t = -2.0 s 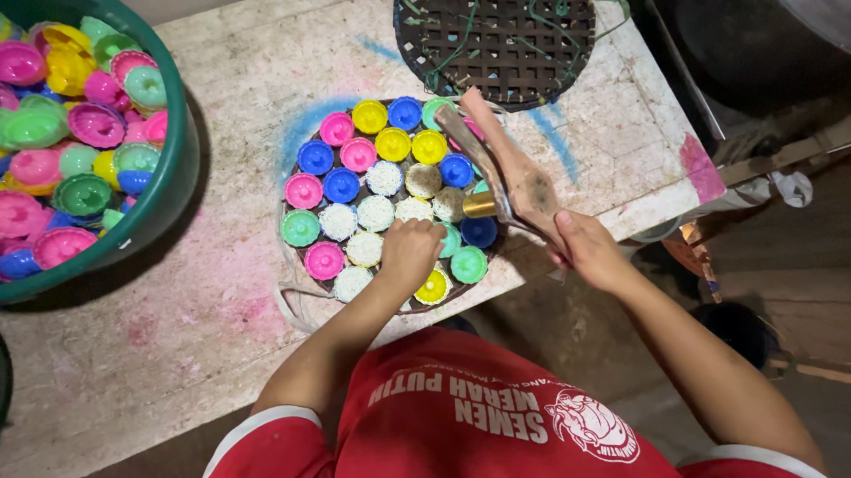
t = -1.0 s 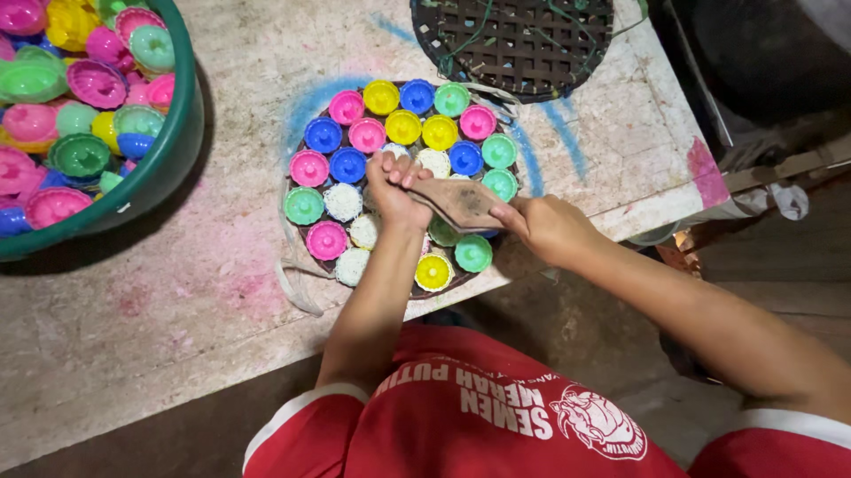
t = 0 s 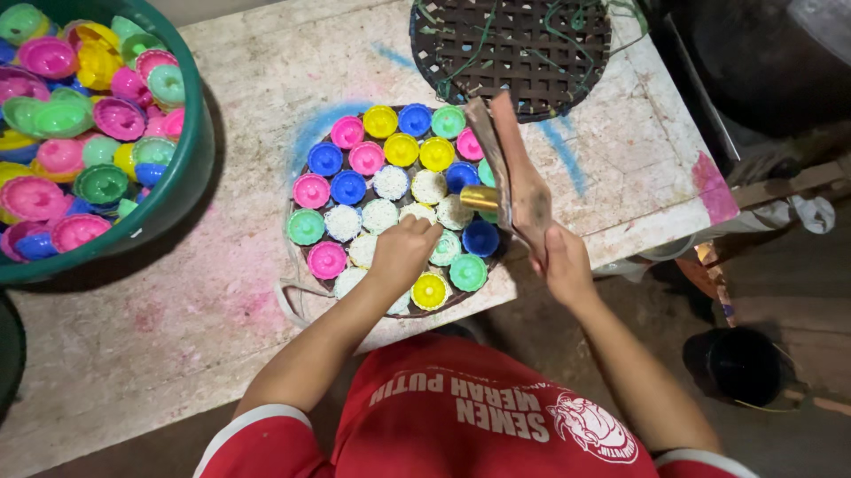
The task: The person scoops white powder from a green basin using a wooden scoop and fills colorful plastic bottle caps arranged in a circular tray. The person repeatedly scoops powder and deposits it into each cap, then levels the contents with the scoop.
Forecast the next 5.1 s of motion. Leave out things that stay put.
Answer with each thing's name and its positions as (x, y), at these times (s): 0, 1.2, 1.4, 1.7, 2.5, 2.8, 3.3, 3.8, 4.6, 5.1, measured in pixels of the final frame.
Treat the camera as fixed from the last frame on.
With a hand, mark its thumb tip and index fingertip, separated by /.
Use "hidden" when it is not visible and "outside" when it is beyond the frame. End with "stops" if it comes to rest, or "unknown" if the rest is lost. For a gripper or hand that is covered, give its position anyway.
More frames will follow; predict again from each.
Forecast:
wooden dough press with brass nozzle: (519, 197) outside outside outside outside outside outside outside outside outside
left hand: (430, 243)/(437, 234) outside outside outside outside outside outside outside outside outside
right hand: (554, 230)/(534, 248) outside outside outside outside outside outside outside outside outside

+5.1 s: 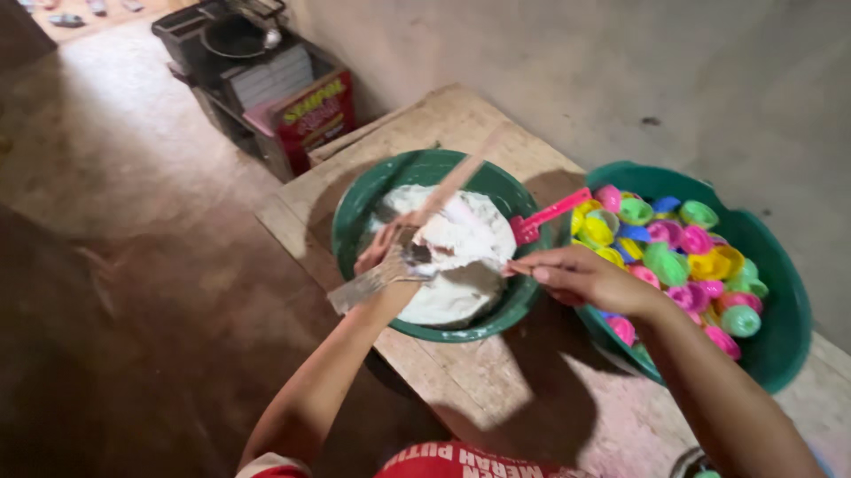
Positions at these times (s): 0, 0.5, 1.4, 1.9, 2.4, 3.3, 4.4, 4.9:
wooden dough press with brass nozzle: (410, 250) (446, 272) (442, 272) (435, 269) (416, 232) (385, 197) outside outside
wooden stick scoop: (512, 268) (569, 287) (593, 263) (593, 276) (487, 247) (480, 308) (703, 382) hidden
left hand: (436, 258)/(419, 216) (459, 289)/(455, 260) (455, 288)/(453, 254) (450, 279)/(444, 239) (432, 247)/(416, 206) (401, 195)/(388, 191) outside outside
right hand: (539, 289)/(517, 280) (508, 307)/(501, 293) (554, 299)/(536, 285) (541, 303)/(537, 292) (516, 281)/(501, 246) (493, 323)/(482, 295) outside outside

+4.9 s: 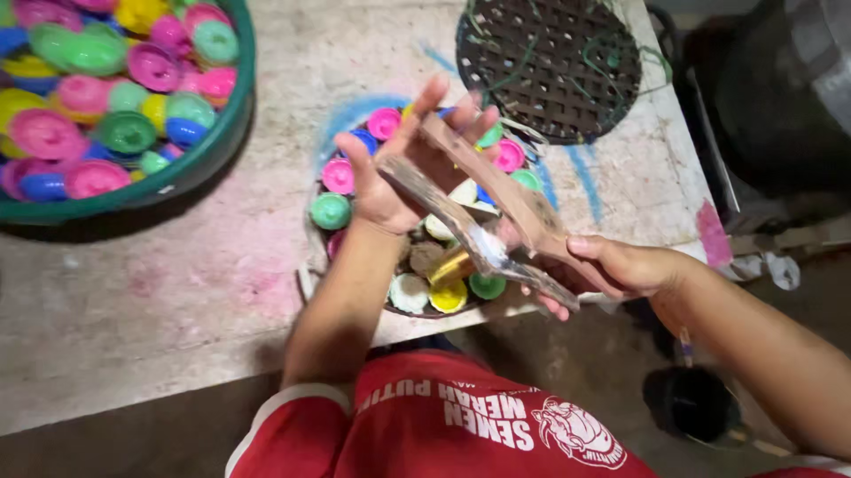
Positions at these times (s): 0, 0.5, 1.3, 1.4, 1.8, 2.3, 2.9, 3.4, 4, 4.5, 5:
wooden dough press with brass nozzle: (499, 228) (501, 227) (496, 218) (489, 218) (495, 217) (513, 218) (549, 208) (529, 220) (520, 225) (524, 221) (535, 222)
left hand: (338, 155)/(435, 95) (421, 166)/(436, 165) (420, 151)/(435, 153) (415, 150)/(431, 153) (426, 148)/(441, 148) (451, 185)/(468, 193) (481, 265)/(480, 222) (449, 143)/(474, 163) (446, 145)/(466, 170) (453, 142)/(471, 165) (465, 140)/(483, 161)
right hand: (570, 239)/(526, 285) (543, 251)/(550, 292) (532, 242)/(535, 274) (528, 242)/(527, 273) (538, 239)/(545, 279) (552, 244)/(552, 277) (593, 240)/(567, 271) (575, 236)/(575, 275) (559, 240)/(557, 267) (560, 241)/(564, 266) (573, 236)/(572, 260)

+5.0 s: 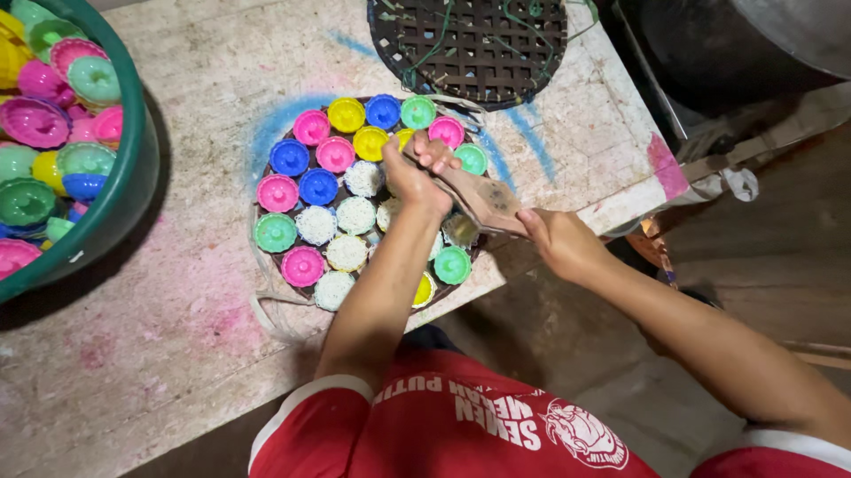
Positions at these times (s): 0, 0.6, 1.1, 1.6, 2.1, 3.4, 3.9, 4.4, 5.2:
wooden dough press with brass nozzle: (484, 202) (497, 187) (548, 182) (418, 316) outside outside outside outside outside
left hand: (395, 133)/(417, 151) (439, 183)/(456, 192) (426, 243)/(440, 222) (482, 345)/(478, 337) outside outside outside outside outside
right hand: (524, 209)/(530, 232) (536, 201)/(540, 228) (582, 218)/(549, 231) (493, 358)/(512, 289) outside outside outside outside outside

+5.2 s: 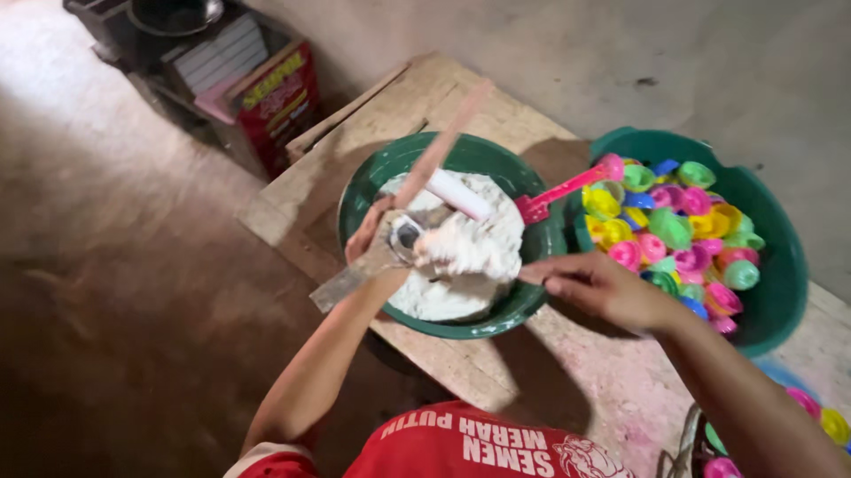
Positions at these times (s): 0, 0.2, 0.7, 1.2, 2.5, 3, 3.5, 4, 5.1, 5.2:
wooden dough press with brass nozzle: (406, 226) (447, 236) (452, 225) (444, 214) (432, 245) (435, 260) (446, 245) (422, 219) (629, 341) (691, 386)
wooden stick scoop: (524, 274) (551, 255) (572, 221) (506, 212) (578, 276) (570, 292) (537, 274) (472, 276) (476, 258) (476, 258)
left hand: (430, 232)/(405, 201) (464, 253)/(453, 218) (458, 258)/(446, 212) (450, 220)/(446, 195) (439, 272)/(440, 244) (451, 265)/(437, 231) (462, 254)/(457, 215) (432, 227)/(416, 192) (571, 378)/(596, 344) (609, 406)/(633, 366)
right hand: (548, 285)/(525, 275) (564, 263)/(545, 252) (521, 247)/(513, 234) (533, 244)/(524, 209) (526, 290)/(524, 281) (507, 293)/(506, 282) (480, 277)/(481, 269) (476, 287)/(463, 239) (778, 323)/(769, 233) outside

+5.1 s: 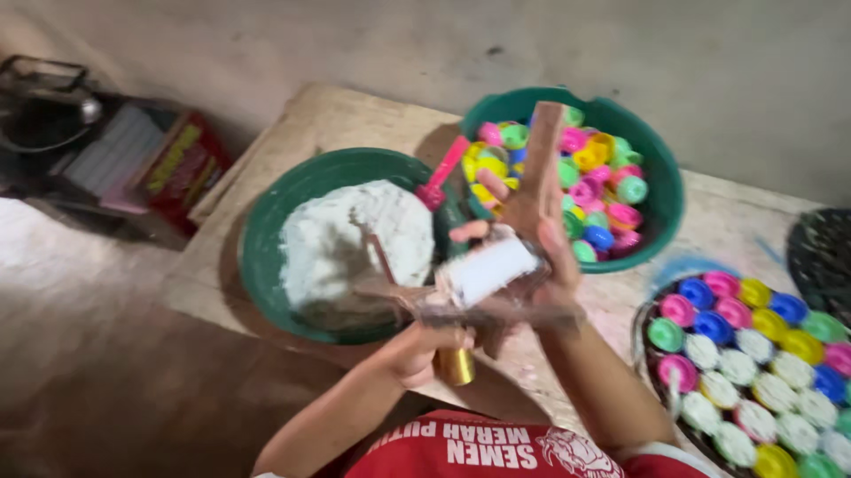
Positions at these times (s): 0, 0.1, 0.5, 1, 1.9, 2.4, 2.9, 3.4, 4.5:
wooden dough press with brass nozzle: (485, 292) (537, 312) (712, 443) outside outside outside outside outside outside
round woven tray of colorful molds: (751, 378) (751, 378) (751, 378) (792, 388) (765, 367) outside stops
left hand: (462, 343)/(481, 305) (501, 356)/(511, 313) outside/(737, 443) (810, 430)/(810, 377) (639, 321)/(642, 309) (792, 315)/(763, 287) (789, 346)/(800, 329) (753, 343)/(771, 341) (754, 333)/(771, 330)
right hand: (552, 236)/(549, 162) (645, 274)/(643, 172) outside/(799, 463) outside outside outside outside outside outside

